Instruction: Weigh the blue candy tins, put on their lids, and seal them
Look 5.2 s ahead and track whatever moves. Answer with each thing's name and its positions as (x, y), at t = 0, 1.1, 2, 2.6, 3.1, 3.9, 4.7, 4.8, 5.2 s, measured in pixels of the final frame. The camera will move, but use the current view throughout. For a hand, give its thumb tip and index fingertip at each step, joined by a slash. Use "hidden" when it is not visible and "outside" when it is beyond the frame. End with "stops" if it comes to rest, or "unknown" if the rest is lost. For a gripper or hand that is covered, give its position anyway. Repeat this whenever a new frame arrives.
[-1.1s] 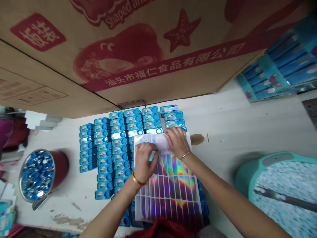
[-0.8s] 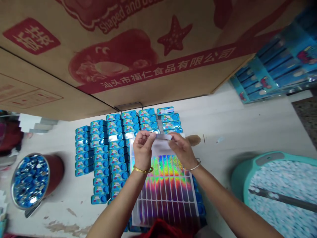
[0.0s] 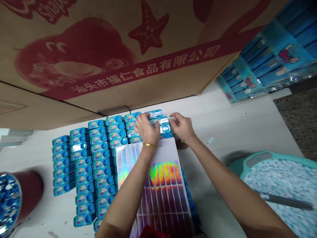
holographic sticker sheet: (154, 192) (155, 195) (153, 195) (153, 195) (153, 195) (153, 207) (155, 211) (156, 209) (151, 209)
holographic sticker strip: hidden (140, 152) (154, 146) (166, 130) (163, 130) stops
left hand: (156, 122)/(151, 118) (138, 152)/(141, 146) (147, 144)/(143, 146) (159, 130)/(159, 131) (156, 130)/(152, 126) (129, 159)/(128, 158) (132, 166)/(137, 159) (132, 166)/(138, 160) (125, 172)/(131, 166)
right hand: (169, 120)/(168, 121) (144, 149)/(145, 149) (159, 151)/(158, 152) (173, 128)/(175, 136) unknown

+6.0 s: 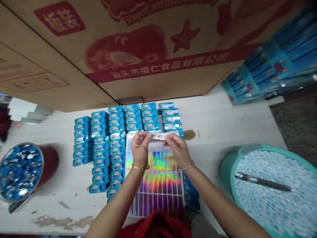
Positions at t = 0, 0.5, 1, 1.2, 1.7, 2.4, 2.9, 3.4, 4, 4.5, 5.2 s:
holographic sticker sheet: (155, 175) (155, 175) (155, 175) (157, 172) (154, 171) (155, 173) (159, 173) (159, 173) (159, 173) (150, 177) (133, 183)
holographic sticker strip: (158, 137) (177, 123) (175, 125) stops
holographic sticker strip: hidden hidden hidden hidden (138, 142) (138, 152) (177, 139) (179, 134) (178, 131) (177, 136) (177, 136)
left hand: (152, 133)/(148, 135) (171, 124)/(171, 125) (170, 124)/(166, 119) (156, 126)/(157, 125) (139, 137)/(141, 133) (136, 152)/(136, 152) (173, 138)/(167, 140) (171, 134)/(169, 136) (174, 130)/(170, 128) (147, 136)/(148, 134) (119, 145)/(118, 143)
right hand: (167, 136)/(165, 143) (186, 122)/(187, 126) (186, 129)/(180, 127) (185, 130)/(181, 125) (145, 138)/(145, 136) (146, 137)/(145, 135) (182, 141)/(182, 146) (187, 134)/(189, 143) (186, 131)/(185, 133) (184, 138)/(181, 132) (120, 146)/(120, 143)

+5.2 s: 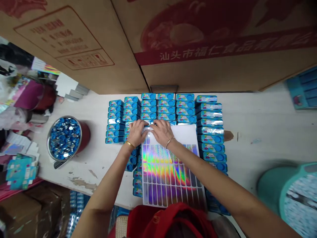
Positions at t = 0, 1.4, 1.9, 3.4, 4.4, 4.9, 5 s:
holographic sticker sheet: (172, 167) (171, 171) (169, 167) (169, 170) (165, 162) stops
holographic sticker strip: (148, 138) (148, 138) (148, 138) (140, 146) (199, 144) (204, 133) (203, 132)
left hand: (148, 129)/(147, 127) (145, 134)/(148, 132) (136, 141)/(133, 129) (124, 156)/(111, 142) (221, 151)/(206, 131) (218, 134)/(208, 116) (216, 133)/(206, 116)
right hand: (150, 130)/(149, 127) (149, 129)/(149, 132) (150, 128)/(150, 131) (146, 132)/(147, 133) (247, 151)/(223, 153) (237, 136)/(231, 139) (235, 134)/(230, 137)

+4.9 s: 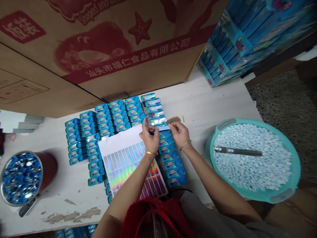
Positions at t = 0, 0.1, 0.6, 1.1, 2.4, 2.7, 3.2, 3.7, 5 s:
holographic sticker sheet: (130, 165) (130, 165) (130, 165) (130, 165) (130, 165) (130, 165) (131, 171) (133, 177) (79, 190)
left hand: (157, 128)/(145, 117) (157, 128)/(145, 117) (158, 128)/(146, 116) (157, 131)/(154, 133) (160, 134)/(159, 128) (160, 134)/(161, 127) unknown
right hand: (170, 125)/(169, 128) (169, 124)/(169, 128) (168, 125)/(169, 122) (181, 124)/(175, 129) (173, 129)/(168, 129) (166, 126)/(162, 124) unknown

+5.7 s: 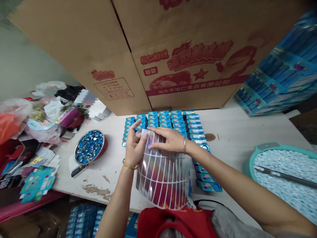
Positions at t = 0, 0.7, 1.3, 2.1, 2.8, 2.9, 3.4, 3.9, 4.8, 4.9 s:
holographic sticker sheet: (163, 172) (163, 162) (171, 162) (167, 160) (164, 156) (164, 156) (164, 156) (164, 156) (168, 157) (169, 158)
holographic sticker strip: hidden hidden hidden (182, 141) (202, 141) (206, 143) (208, 142) (206, 143) (202, 138) (202, 138)
left hand: (148, 133)/(140, 122) (146, 132)/(142, 132) (173, 137)/(171, 141) (182, 141)/(183, 141) (199, 137)/(193, 140) (201, 138)/(197, 141) (202, 142)/(202, 144) (201, 141)/(198, 138) (178, 137)/(180, 137) (179, 139)/(180, 139)
right hand: (148, 147)/(145, 129) (174, 139)/(181, 142) (182, 135)/(186, 140) (182, 134)/(184, 139) (209, 139)/(208, 145) (213, 139)/(213, 144) (215, 141)/(215, 145) (213, 143)/(212, 146) (182, 135)/(181, 139) (182, 135)/(181, 139)

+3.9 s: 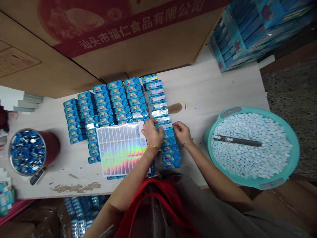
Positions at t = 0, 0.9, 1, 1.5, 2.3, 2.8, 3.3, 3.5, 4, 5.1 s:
holographic sticker sheet: (123, 149) (127, 152) (128, 152) (125, 154) (125, 154) (125, 153) (127, 153) (126, 153) (122, 159) (125, 155)
holographic sticker strip: hidden (136, 129) (136, 130) (140, 145) (169, 134) (164, 129) stops
holographic sticker strip: hidden hidden hidden hidden hidden hidden (133, 132) (134, 138) (166, 154) hidden
left hand: (161, 126)/(158, 123) (133, 127)/(137, 125) (134, 130)/(137, 127) (133, 147)/(129, 150) (164, 136)/(162, 135) (149, 130)/(150, 127) (131, 128)/(134, 126) (134, 140)/(135, 139) (161, 153)/(157, 153) (136, 134)/(137, 128)
right hand: (174, 125)/(173, 128) (138, 123)/(140, 127) (138, 123)/(140, 127) (156, 137)/(148, 137) (177, 133)/(177, 135) (177, 133)/(172, 125) (138, 135)/(137, 128) (138, 134)/(136, 128) (174, 155)/(174, 158) (158, 138)/(156, 130)

